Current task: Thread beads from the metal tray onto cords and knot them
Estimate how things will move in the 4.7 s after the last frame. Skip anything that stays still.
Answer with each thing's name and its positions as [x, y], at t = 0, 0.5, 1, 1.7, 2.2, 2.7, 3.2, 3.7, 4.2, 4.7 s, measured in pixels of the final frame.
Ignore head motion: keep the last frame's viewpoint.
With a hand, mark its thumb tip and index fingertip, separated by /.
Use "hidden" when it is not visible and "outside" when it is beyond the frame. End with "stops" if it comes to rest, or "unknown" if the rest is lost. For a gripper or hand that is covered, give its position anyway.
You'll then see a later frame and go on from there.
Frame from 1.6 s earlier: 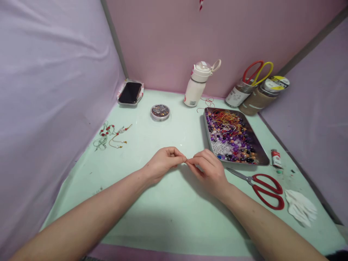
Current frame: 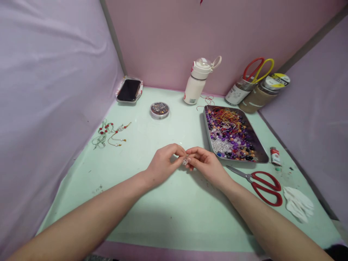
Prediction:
small clear bead cluster: [185, 162] [186, 162] [187, 161] [186, 153] [185, 162] [183, 160] [183, 163] [184, 167] [184, 166] [187, 164]
left hand: [184, 157]/[184, 161] [185, 156]/[184, 160] [185, 155]/[185, 158] [184, 153]/[181, 154] [184, 160]/[184, 161] [185, 157]/[185, 157] [186, 158]/[184, 157] [187, 163]/[188, 165] [188, 160]/[188, 162] [188, 160]/[188, 161]
right hand: [187, 157]/[185, 154] [187, 158]/[185, 157] [191, 157]/[192, 160] [196, 150]/[199, 152] [190, 154]/[192, 158] [192, 151]/[193, 155] [194, 154]/[193, 159] [191, 159]/[189, 161] [196, 153]/[189, 153] [192, 156]/[191, 162]

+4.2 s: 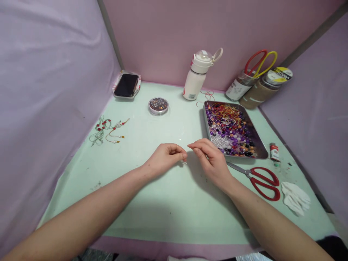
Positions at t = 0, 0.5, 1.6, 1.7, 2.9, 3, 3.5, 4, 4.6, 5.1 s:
small clear bead cluster: [183, 162] [186, 161] [185, 155] [185, 155] [186, 155] [186, 150] [189, 151] [189, 150] [189, 146] [181, 143]
left hand: [187, 156]/[187, 158] [187, 156]/[187, 157] [185, 151]/[180, 148] [185, 151]/[180, 147] [181, 150]/[179, 150] [176, 146]/[174, 148] [175, 150]/[183, 146] [183, 154]/[181, 160] [187, 152]/[187, 143] [184, 145]/[181, 141]
right hand: [195, 149]/[188, 149] [191, 152]/[190, 158] [190, 150]/[187, 149] [189, 150]/[187, 149] [190, 152]/[191, 155] [192, 152]/[193, 154] [195, 151]/[198, 153] [196, 146]/[200, 149] [197, 143]/[198, 145] [194, 149]/[190, 142]

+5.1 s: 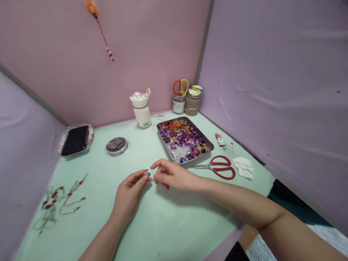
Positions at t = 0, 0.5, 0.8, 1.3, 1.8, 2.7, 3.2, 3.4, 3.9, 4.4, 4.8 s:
small clear bead cluster: [147, 174] [146, 174] [141, 173] [124, 171] [131, 172] [127, 170] [135, 176] [135, 175] [143, 175] [147, 178] [147, 178]
red-handled scissors: [216, 167] [215, 167] [208, 189] [152, 183] [151, 185] [147, 192] [146, 191] [147, 190] [153, 173] [214, 155] [212, 158]
left hand: [148, 175]/[147, 171] [149, 175]/[147, 170] [145, 176]/[141, 170] [128, 172]/[124, 166] [136, 175]/[132, 170] [127, 171]/[127, 166] [139, 174]/[139, 172] [141, 175]/[140, 173] [145, 176]/[146, 172] [147, 180]/[149, 178] [147, 181]/[150, 178]
right hand: [154, 177]/[150, 172] [230, 169]/[221, 167] [216, 190]/[214, 191] [154, 192]/[154, 174] [155, 189]/[159, 178] [155, 195]/[161, 183] [157, 192]/[163, 184] [160, 188]/[167, 185] [172, 164]/[176, 159] [219, 154]/[226, 157] [215, 144]/[219, 144]

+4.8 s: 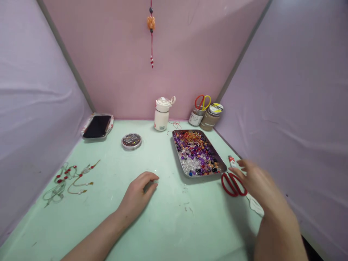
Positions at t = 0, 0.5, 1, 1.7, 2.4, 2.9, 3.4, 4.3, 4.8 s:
thin green cord: hidden hidden hidden hidden hidden [164, 170] [155, 190] [135, 234] [147, 198]
left hand: [155, 184]/[158, 182] [155, 185]/[158, 181] [157, 185]/[159, 181] [156, 183]/[159, 182] [153, 177]/[155, 174] [148, 173]/[156, 173] [138, 166]/[145, 168] [124, 165]/[139, 166] [147, 178]/[154, 178]
right hand: [231, 166]/[234, 167] [205, 128]/[202, 128] [199, 134]/[192, 130] [197, 138]/[189, 141] [204, 123]/[196, 107] [136, 248]/[145, 241] unknown

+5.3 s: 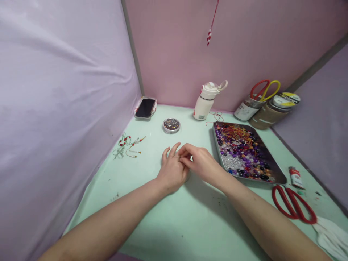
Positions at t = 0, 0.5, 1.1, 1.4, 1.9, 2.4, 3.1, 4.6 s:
left hand: [187, 164]/[193, 158] [179, 147]/[183, 147] [184, 151]/[186, 152] [184, 152]/[186, 152] [189, 156]/[189, 157] [191, 158]/[191, 159] [193, 162]/[193, 163] [191, 157]/[191, 160]
right hand: [185, 158]/[179, 156] [185, 149]/[186, 145] [186, 151]/[189, 145] [185, 152]/[191, 146] [188, 151]/[185, 152] [189, 153]/[187, 156] stops

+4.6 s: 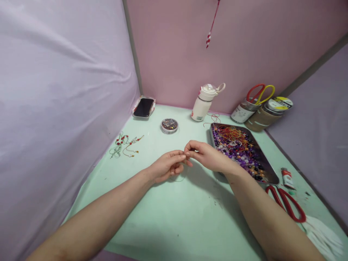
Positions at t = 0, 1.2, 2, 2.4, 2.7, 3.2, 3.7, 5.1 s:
thin green cord: [179, 180] [190, 142] [222, 162] [222, 190] [201, 179] [194, 179] [195, 177] [195, 182]
left hand: [188, 157]/[188, 159] [183, 150]/[183, 152] [194, 162]/[191, 165] [193, 180]/[192, 184] [193, 182]/[194, 186] [189, 178]/[191, 183] [192, 182]/[195, 172] [194, 181]/[193, 185]
right hand: [185, 153]/[186, 156] [202, 131]/[203, 134] [260, 164]/[259, 166] [256, 197]/[252, 199] [206, 182]/[200, 173] [200, 180]/[199, 186] [201, 178]/[201, 185] [200, 181]/[198, 186]

